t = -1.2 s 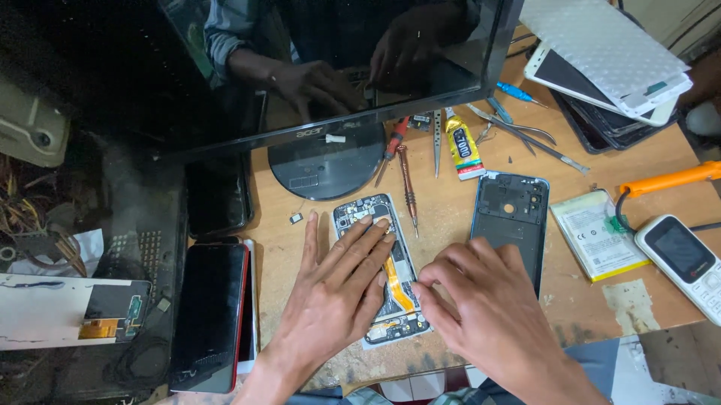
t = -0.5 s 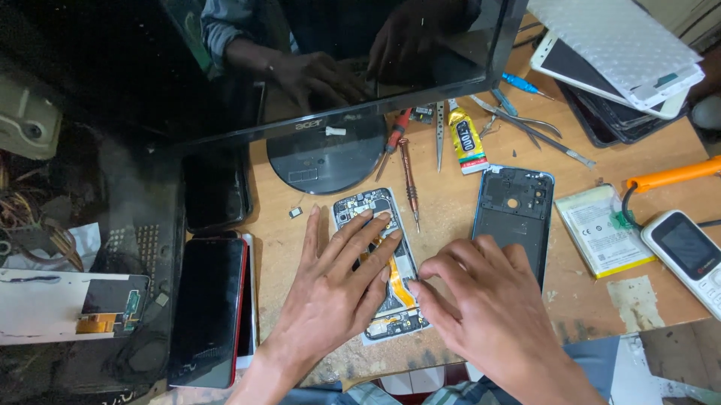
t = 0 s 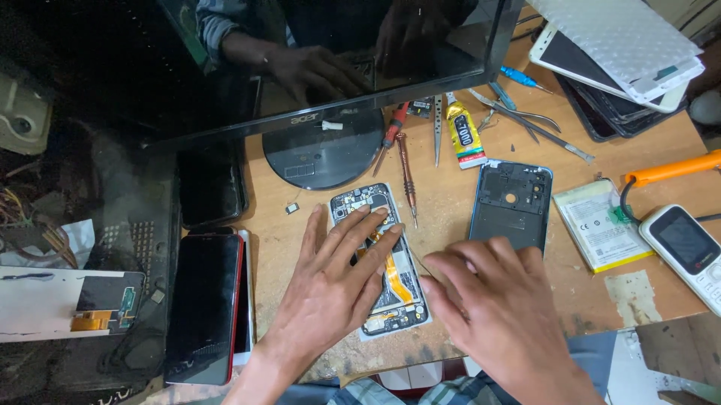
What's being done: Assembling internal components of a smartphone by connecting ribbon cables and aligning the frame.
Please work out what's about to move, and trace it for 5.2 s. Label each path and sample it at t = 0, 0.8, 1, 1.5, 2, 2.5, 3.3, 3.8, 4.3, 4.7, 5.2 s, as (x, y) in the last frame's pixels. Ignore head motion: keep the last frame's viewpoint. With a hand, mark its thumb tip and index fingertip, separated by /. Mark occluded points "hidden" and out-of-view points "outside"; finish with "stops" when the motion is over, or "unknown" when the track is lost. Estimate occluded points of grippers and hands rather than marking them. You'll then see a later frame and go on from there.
thin antenna cable: (420, 263) (409, 257) (409, 256) (419, 259) (415, 264) (413, 265) (414, 270) (415, 273) (411, 272) (403, 268) (405, 268)
left hand: (379, 268)/(398, 229) (375, 263)/(390, 222) (374, 266)/(392, 225) (376, 270)/(388, 223) (375, 267)/(398, 227) (375, 267)/(398, 231) (377, 269)/(402, 240) (367, 281)/(406, 258) (342, 258)/(390, 226) (333, 240)/(364, 214) (341, 249)/(387, 224)
right hand: (425, 287)/(431, 262) (417, 274)/(422, 270) (418, 288)/(419, 276) (440, 292)/(434, 278) (431, 297)/(425, 282) (428, 303)/(422, 286) (428, 318)/(421, 296) (428, 321)/(425, 306) (433, 322)/(425, 308) (429, 317)/(420, 306) (426, 319)/(417, 306)

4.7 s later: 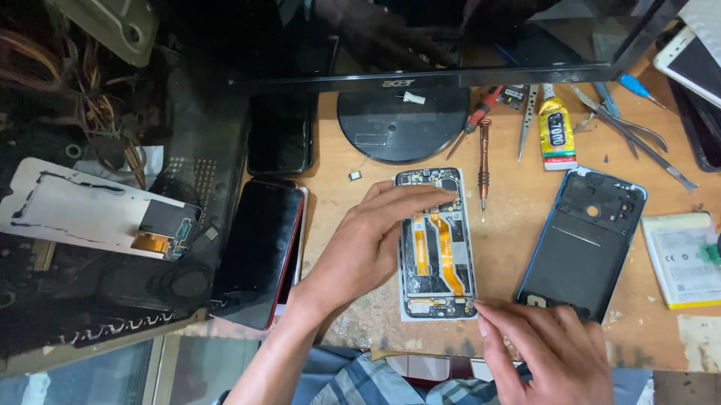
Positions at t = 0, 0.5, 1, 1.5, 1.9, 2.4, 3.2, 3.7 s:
thin antenna cable: (470, 261) (474, 261) (484, 261) (482, 260) (482, 256) (478, 239) (487, 267) (483, 270)
left hand: (410, 216)/(453, 196) (412, 228)/(472, 212) (437, 235)/(466, 202) (437, 245)/(477, 218) (446, 234)/(467, 197) (446, 229)/(465, 191) (433, 240)/(477, 206) (401, 231)/(420, 188)
right hand: (490, 316)/(481, 303) (488, 317)/(480, 303) (503, 328)/(491, 285) (497, 329)/(482, 295) (501, 325)/(487, 287) (479, 252)/(488, 240) (505, 298)/(495, 285) (489, 240)/(453, 201)

